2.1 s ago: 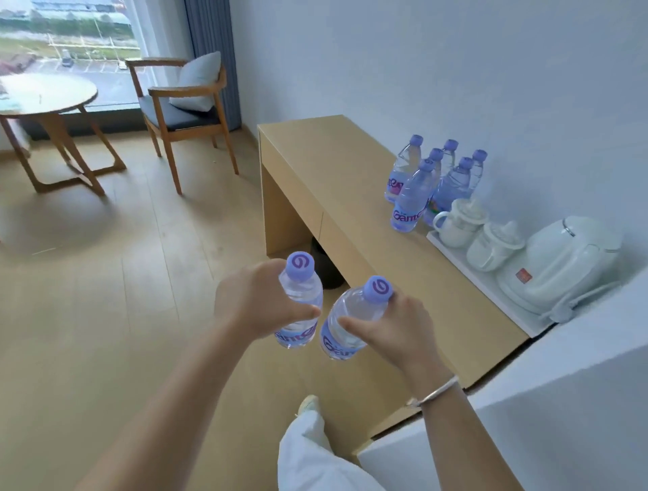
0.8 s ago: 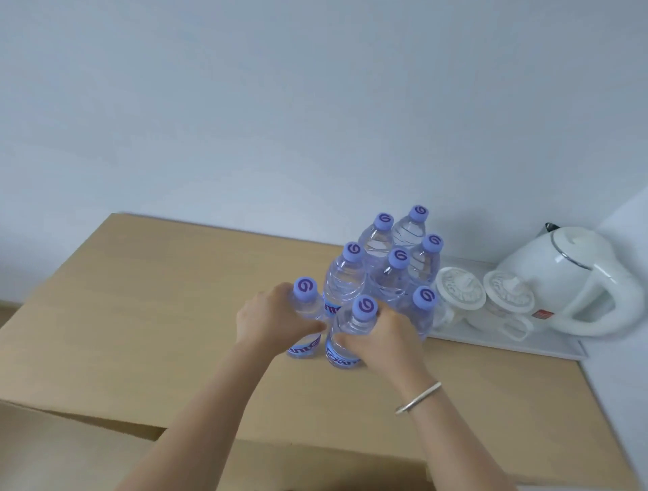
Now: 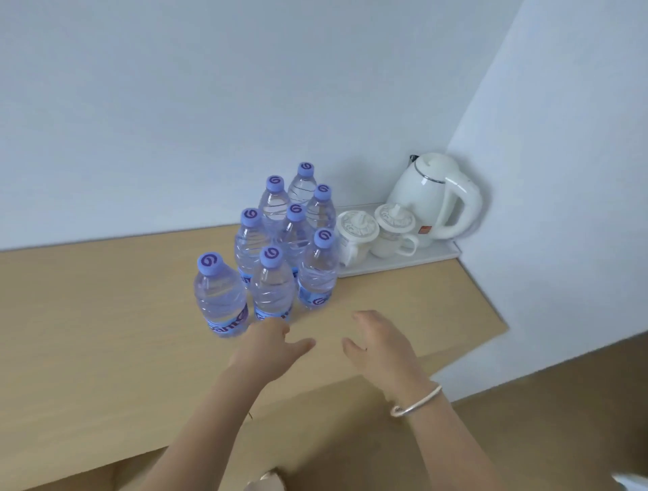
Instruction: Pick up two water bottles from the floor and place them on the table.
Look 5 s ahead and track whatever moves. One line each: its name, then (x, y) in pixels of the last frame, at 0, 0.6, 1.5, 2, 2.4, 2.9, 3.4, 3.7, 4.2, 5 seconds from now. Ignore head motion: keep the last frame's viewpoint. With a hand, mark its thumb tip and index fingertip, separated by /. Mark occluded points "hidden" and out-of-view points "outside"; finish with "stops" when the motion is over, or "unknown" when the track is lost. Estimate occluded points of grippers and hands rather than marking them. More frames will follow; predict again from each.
left hand: (312, 336)/(288, 341) outside outside outside outside outside outside outside outside outside
right hand: (344, 333)/(352, 310) outside outside outside outside outside outside outside outside outside

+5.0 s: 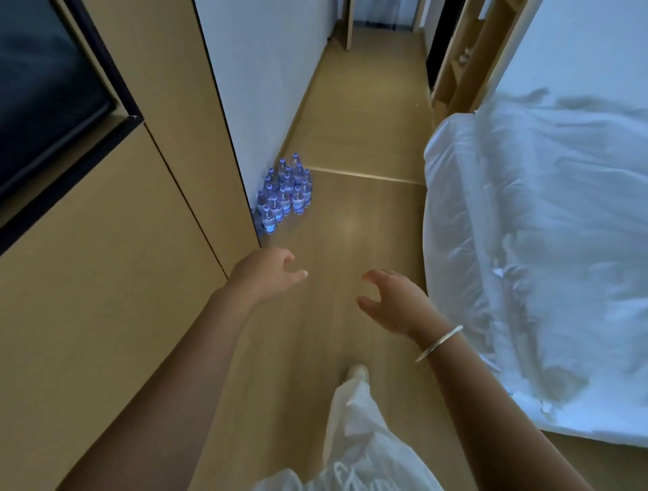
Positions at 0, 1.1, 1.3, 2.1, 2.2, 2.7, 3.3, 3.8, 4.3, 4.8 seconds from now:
clear water bottle with purple cap: (285, 203) (285, 203) (285, 203) (285, 203) (285, 203) (285, 203) (297, 180) (300, 119) (331, 140) (397, 226)
clear water bottle with purple cap: (298, 201) (298, 201) (298, 201) (298, 201) (298, 201) (298, 201) (308, 180) (302, 119) (310, 143) (353, 223)
left hand: (305, 268)/(292, 260) (305, 106)/(301, 112) (299, 113)/(293, 121) (306, 150)/(296, 157) (308, 164)/(297, 172) (306, 195)/(291, 200) (303, 172)/(292, 175) (307, 100)/(295, 110) (340, 105)/(333, 117) (392, 189)/(404, 200)
right hand: (356, 294)/(361, 272) (332, 105)/(333, 104) (327, 103)/(329, 103) (323, 129)/(318, 130) (321, 144)/(316, 144) (308, 192)/(303, 187) (308, 172)/(303, 169) (304, 101)/(293, 101) (338, 107)/(316, 118) (393, 171)/(366, 197)

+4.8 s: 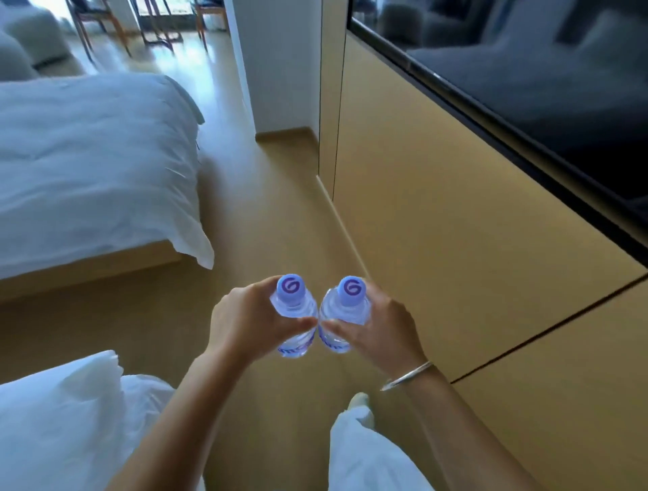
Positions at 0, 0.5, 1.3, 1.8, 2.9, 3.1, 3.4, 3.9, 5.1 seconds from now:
clear water bottle with purple cap: (294, 316) (297, 187) (238, 105) (227, 79) (180, 16) (177, 16) (177, 6) outside outside
clear water bottle with purple cap: (343, 314) (340, 202) (275, 119) (253, 92) (206, 31) (202, 28) (198, 18) (195, 3) outside
left hand: (315, 318)/(295, 304) (312, 178)/(297, 176) (246, 93)/(234, 98) (232, 66)/(223, 75) (185, 9)/(176, 8) (181, 7)/(174, 7) outside outside outside
right hand: (324, 322)/(339, 291) (330, 187)/(338, 169) (261, 99)/(267, 91) (241, 72)/(246, 68) (195, 16)/(200, 15) (191, 12)/(196, 12) (188, 4)/(192, 4) outside outside

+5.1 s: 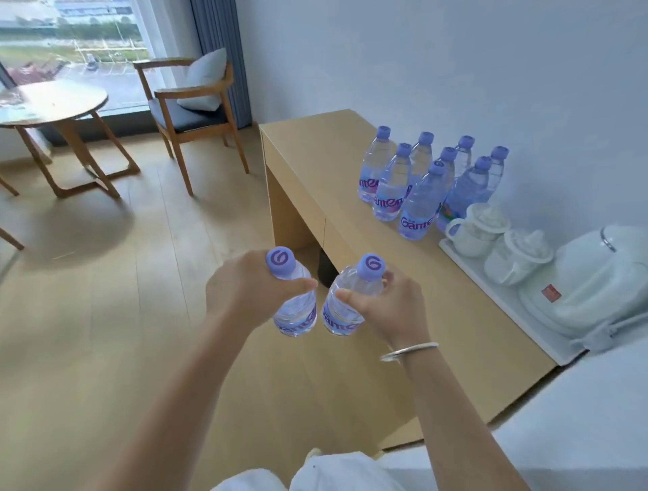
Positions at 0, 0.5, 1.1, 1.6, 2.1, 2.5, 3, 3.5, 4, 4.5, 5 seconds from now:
clear water bottle with purple cap: (292, 294) (289, 163) (361, 89) (409, 116) (423, 120) (413, 110) (399, 95) hidden hidden hidden hidden
clear water bottle with purple cap: (351, 296) (332, 161) (401, 75) (441, 130) (446, 141) (451, 140) (451, 140) hidden hidden hidden hidden
left hand: (312, 274)/(284, 280) (304, 147)/(279, 148) (380, 81)/(361, 79) (430, 114)/(411, 114) (445, 130)/(426, 125) (449, 101)/(441, 106) (430, 186)/(452, 195) outside outside unknown
right hand: (337, 288)/(357, 281) (326, 147)/(343, 153) (399, 63)/(413, 68) (441, 122)/(453, 122) (456, 137)/(463, 129) (459, 114)/(469, 121) (440, 209)/(453, 211) outside outside unknown

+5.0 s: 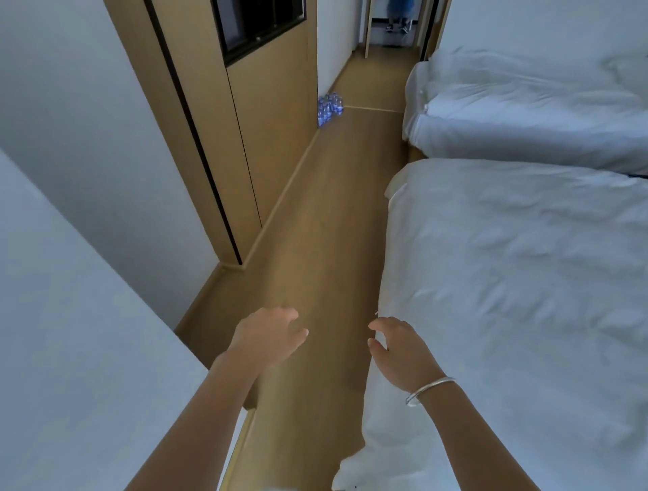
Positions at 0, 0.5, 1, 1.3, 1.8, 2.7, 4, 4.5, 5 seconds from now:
left hand: (305, 325)/(297, 319) (313, 186)/(306, 182) (319, 132)/(314, 132) (337, 104)/(332, 104) (344, 77)/(339, 80) (352, 51)/(348, 53) (335, 44)/(333, 45) (328, 67)/(323, 70) (321, 109)/(311, 112)
right hand: (369, 331)/(365, 316) (343, 201)/(342, 197) (341, 139)/(341, 140) (360, 108)/(359, 109) (363, 82)/(362, 82) (365, 56)/(365, 58) (344, 39)/(343, 41) (338, 55)/(336, 60) (328, 102)/(325, 102)

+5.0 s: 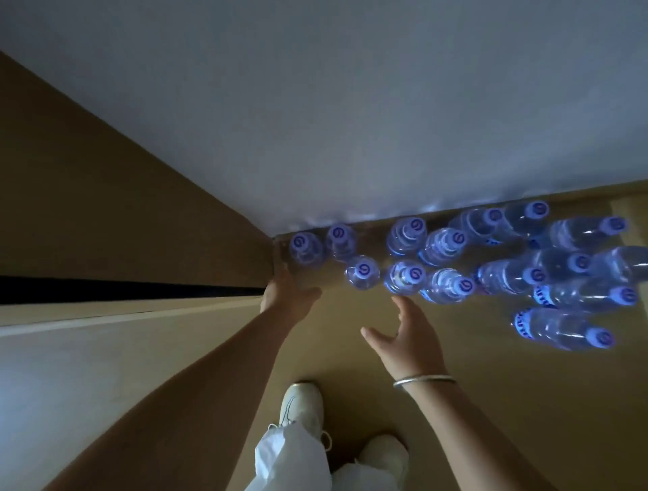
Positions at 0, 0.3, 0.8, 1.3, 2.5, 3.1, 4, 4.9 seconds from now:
clear water bottle with purple cap: (306, 248) (306, 248) (290, 305) hidden hidden hidden hidden hidden
clear water bottle with purple cap: (362, 271) (362, 271) (358, 315) hidden hidden hidden hidden hidden
left hand: (322, 289)/(283, 249) (328, 260)/(298, 243) (317, 321)/(295, 289) unknown
right hand: (360, 326)/(389, 290) (347, 294)/(375, 265) (339, 323)/(356, 309) unknown

